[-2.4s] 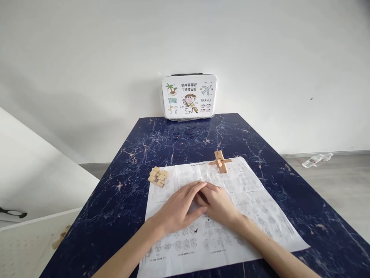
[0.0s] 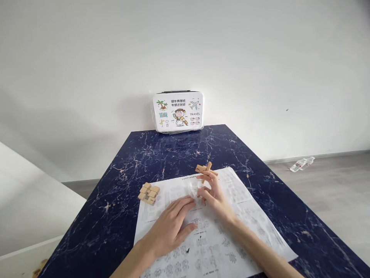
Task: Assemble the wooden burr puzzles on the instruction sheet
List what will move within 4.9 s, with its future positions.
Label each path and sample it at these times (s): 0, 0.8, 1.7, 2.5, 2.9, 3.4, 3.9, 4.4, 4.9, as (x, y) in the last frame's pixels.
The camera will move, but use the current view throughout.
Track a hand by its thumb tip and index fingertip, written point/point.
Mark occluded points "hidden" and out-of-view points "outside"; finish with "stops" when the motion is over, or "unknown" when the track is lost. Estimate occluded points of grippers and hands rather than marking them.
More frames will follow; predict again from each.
flat wooden slat with slot: (208, 173) (184, 207) (185, 207) (188, 199) (195, 189) (194, 197) stops
flat wooden slat with slot: (206, 171) (187, 210) (187, 210) (190, 215) (185, 209) (186, 211) (187, 211) (188, 215) (189, 216)
flat wooden slat with C-shaped notch: (208, 168) (187, 204) (187, 202) (183, 200) (182, 199) (182, 202) (183, 206) (185, 209) (185, 205)
left hand: (198, 226)/(201, 205) (198, 231)/(185, 187) (198, 229)/(187, 188) (200, 229)/(184, 187) (195, 219)/(184, 189) (198, 224)/(182, 186) (199, 230)/(183, 189) (200, 237)/(184, 194) (200, 243)/(185, 199)
right hand: (200, 188)/(202, 176) (192, 198)/(204, 211) (192, 196)/(190, 195) (197, 189)/(195, 192) (204, 183)/(203, 190) (202, 189)/(199, 191) (194, 201)/(192, 203) (193, 203)/(193, 206) (193, 203)/(193, 207)

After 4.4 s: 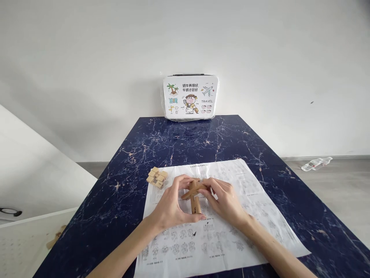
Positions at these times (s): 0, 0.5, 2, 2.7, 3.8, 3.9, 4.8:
flat wooden slat with slot: (201, 182) (201, 182) (201, 182) (201, 182) (206, 199) (207, 199) (154, 198)
flat wooden slat with slot: (195, 198) (196, 201) (204, 169) (203, 175) (211, 192) (212, 193) (158, 190)
flat wooden slat with C-shaped notch: (193, 192) (194, 190) (197, 190) (205, 208) (209, 214) (209, 215) hidden
left hand: (207, 220)/(192, 178) (207, 225)/(193, 183) (195, 186)/(195, 197) (204, 203)/(200, 207) (210, 216)/(220, 198) (209, 218)/(219, 199) (151, 210)/(167, 197)
right hand: (201, 188)/(200, 191) (201, 187)/(201, 191) (211, 175)/(207, 173) (212, 173)/(206, 172) (204, 176)/(201, 180) (204, 177)/(201, 179) (203, 180)/(201, 182)

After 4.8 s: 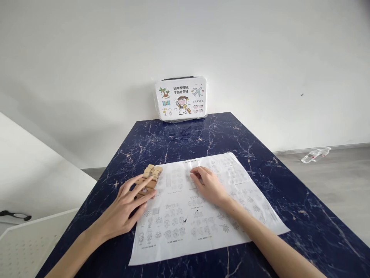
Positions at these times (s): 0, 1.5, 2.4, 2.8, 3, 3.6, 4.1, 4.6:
flat wooden slat with slot: (146, 192) (139, 187) stops
pale notched wooden block: (149, 171) (149, 171) (155, 172) (157, 174) (163, 177) (175, 188) (174, 187) (174, 181)
pale notched wooden block: (153, 172) (153, 172) (158, 171) (160, 173) (167, 175) (180, 185) (178, 182) (178, 182)
pale notched wooden block: (157, 173) (157, 173) (161, 169) (164, 170) (171, 173) (186, 183) (184, 183) (186, 180)
left hand: (145, 204)/(159, 191) (186, 190)/(191, 176) (161, 170)/(160, 167) (165, 171)/(164, 168) (173, 176)/(173, 170) (188, 194)/(186, 173) (182, 200)/(173, 178) (179, 191)/(176, 173)
right hand: (192, 174)/(191, 176) (193, 176)/(189, 177) (193, 176)/(189, 178) (193, 177)/(189, 178) (193, 177)/(188, 178) (192, 177)/(188, 178) (186, 186)/(189, 181) (186, 187)/(189, 185)

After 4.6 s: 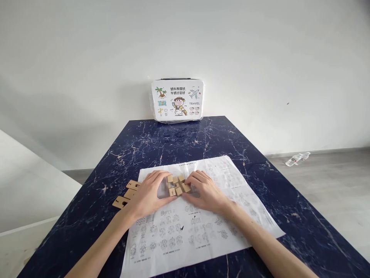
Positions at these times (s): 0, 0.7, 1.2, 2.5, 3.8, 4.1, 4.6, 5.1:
pale notched wooden block: (171, 185) (172, 177) (163, 170) (173, 187) (178, 185) stops
pale notched wooden block: (184, 184) (188, 171) (188, 170) (183, 177) (182, 178) (180, 181) stops
left hand: (176, 196)/(173, 177) (178, 187)/(170, 169) (169, 176)/(163, 163) (172, 177)/(183, 202) (183, 188)/(180, 173) (183, 189)/(178, 174) (184, 191)/(179, 174) (185, 191)/(180, 174)
right hand: (184, 191)/(187, 189) (190, 177)/(189, 173) (190, 176)/(189, 171) (184, 187)/(180, 181) (187, 182)/(181, 173) (184, 185)/(183, 172) (183, 185)/(187, 174) (183, 186)/(187, 176)

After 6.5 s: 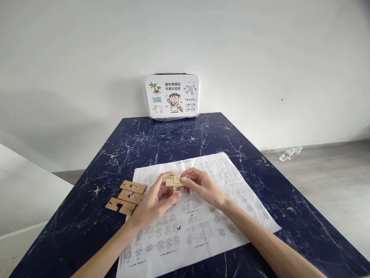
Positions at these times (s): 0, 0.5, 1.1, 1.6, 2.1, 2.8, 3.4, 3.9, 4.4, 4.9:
pale notched wooden block: (176, 185) (166, 176) (158, 171) (164, 176) (170, 183) (173, 186) (176, 188) (176, 191) (172, 187) (174, 187)
pale notched wooden block: hidden (174, 187) (174, 186) (177, 179) (179, 184) (181, 188) (180, 190) (178, 192) (176, 188) (175, 187)
pale notched wooden block: (175, 181) (165, 173) (158, 169) (162, 172) (168, 177) (172, 181) (175, 184) (176, 187) (171, 183) (174, 187)
left hand: (181, 193)/(179, 177) (169, 177)/(170, 169) (161, 171)/(163, 169) (174, 183)/(163, 167) (180, 193)/(170, 171) (181, 197)/(174, 174) (185, 201)/(179, 177) (185, 202)/(181, 178) (183, 198)/(176, 174) (183, 200)/(179, 176)
right hand: (181, 178)/(181, 179) (178, 185)/(176, 181) (175, 194)/(172, 189) (181, 180)/(178, 179) (182, 187)/(179, 179) (181, 192)/(182, 183) (180, 193)/(173, 184) (178, 199)/(172, 189) (181, 182)/(178, 179) (180, 186)/(194, 196)

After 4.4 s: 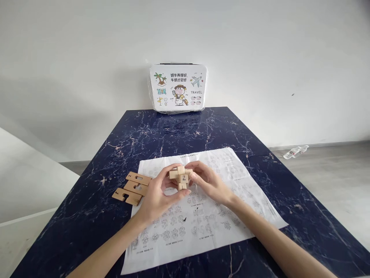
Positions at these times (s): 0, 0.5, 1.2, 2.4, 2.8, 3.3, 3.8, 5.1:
flat wooden slat with slot: (136, 188) (136, 188) (136, 188) (148, 191) (164, 190) (179, 188) (182, 186) (179, 179)
flat wooden slat with slot: (139, 178) (139, 178) (139, 178) (152, 181) (166, 180) (183, 180) (182, 176) (180, 169)
flat wooden slat with C-shaped notch: (127, 196) (127, 196) (127, 196) (146, 201) (162, 201) (180, 198) (179, 195) (177, 189)
pale notched wooden block: (182, 178) (183, 178) (210, 149) (226, 156) stops
pale notched wooden block: (184, 179) (183, 178) (209, 151) (226, 156) stops
pale notched wooden block: (180, 174) (183, 178) (211, 147) (227, 155) stops
left hand: (190, 190)/(183, 166) (190, 192)/(186, 169) (179, 176)/(176, 165) (153, 191)/(154, 167) (168, 191)/(167, 166) (185, 187)/(182, 165) (177, 177)/(179, 162) (172, 175)/(172, 175)
right hand: (188, 175)/(184, 171) (187, 178)/(200, 189) (210, 151)/(210, 160) (195, 163)/(194, 175) (187, 175)/(191, 183) (185, 183)/(192, 191) (187, 184)/(193, 190) (187, 179)/(194, 183)

